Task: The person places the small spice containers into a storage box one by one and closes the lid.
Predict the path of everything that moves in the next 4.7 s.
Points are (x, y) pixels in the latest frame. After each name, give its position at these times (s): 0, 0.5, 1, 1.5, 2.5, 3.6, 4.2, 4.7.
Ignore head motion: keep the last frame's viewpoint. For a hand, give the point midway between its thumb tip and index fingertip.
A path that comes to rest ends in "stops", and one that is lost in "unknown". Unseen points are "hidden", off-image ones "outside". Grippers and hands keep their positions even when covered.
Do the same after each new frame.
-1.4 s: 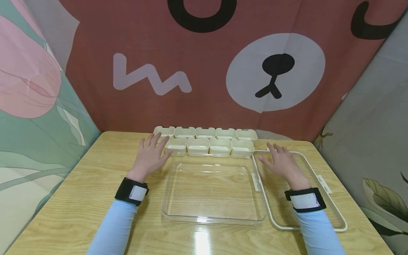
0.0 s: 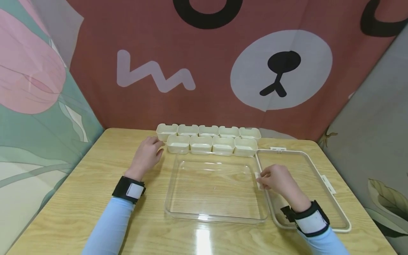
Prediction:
small cream spice container: (178, 145) (178, 145) (178, 145) (180, 144) (180, 143) (182, 140) (189, 147) (195, 153)
left hand: (164, 147) (168, 145) (175, 145) (176, 147) (176, 144) (178, 146) (182, 153) (188, 157)

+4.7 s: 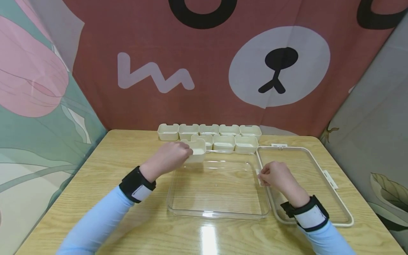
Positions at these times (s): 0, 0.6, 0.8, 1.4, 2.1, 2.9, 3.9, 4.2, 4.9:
small cream spice container: (194, 151) (198, 157) (198, 158) (197, 162) (196, 162) (193, 162) stops
left hand: (188, 156) (192, 159) (193, 161) (193, 163) (192, 164) stops

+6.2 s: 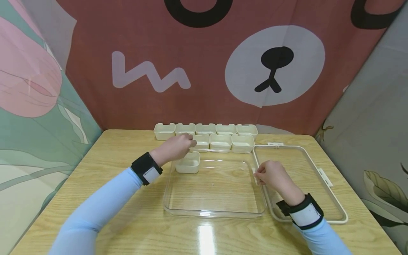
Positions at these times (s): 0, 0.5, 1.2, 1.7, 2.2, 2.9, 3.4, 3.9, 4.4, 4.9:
left hand: (193, 148) (196, 142) (198, 142) (196, 144) (193, 143) (193, 141) stops

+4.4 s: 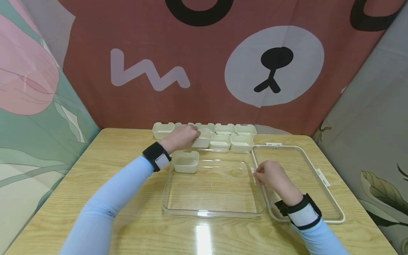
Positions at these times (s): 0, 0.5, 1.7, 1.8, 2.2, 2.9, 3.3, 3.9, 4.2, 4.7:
small cream spice container: (201, 138) (202, 138) (213, 144) (214, 145) (217, 147) (221, 154) (222, 157) (219, 159) (218, 159) (215, 161)
left hand: (195, 139) (195, 140) (205, 149) (205, 150) (207, 152) (213, 158) (214, 160) (211, 161) stops

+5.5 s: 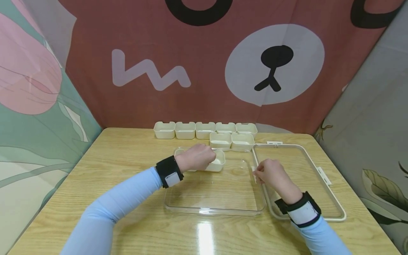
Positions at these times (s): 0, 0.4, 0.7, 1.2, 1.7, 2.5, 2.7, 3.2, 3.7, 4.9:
left hand: (208, 160) (208, 161) (209, 161) (209, 162) (210, 163) (210, 165) (211, 163) (214, 154) (214, 145) (212, 137)

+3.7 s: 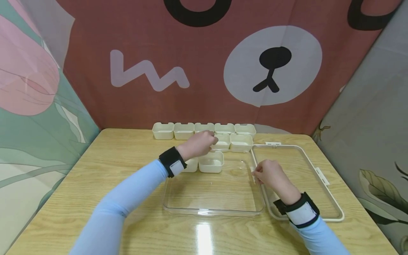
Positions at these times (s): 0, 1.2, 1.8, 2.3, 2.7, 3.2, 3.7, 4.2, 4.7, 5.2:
left hand: (213, 146) (211, 138) (212, 142) (212, 143) (212, 143) (212, 140) (214, 141) stops

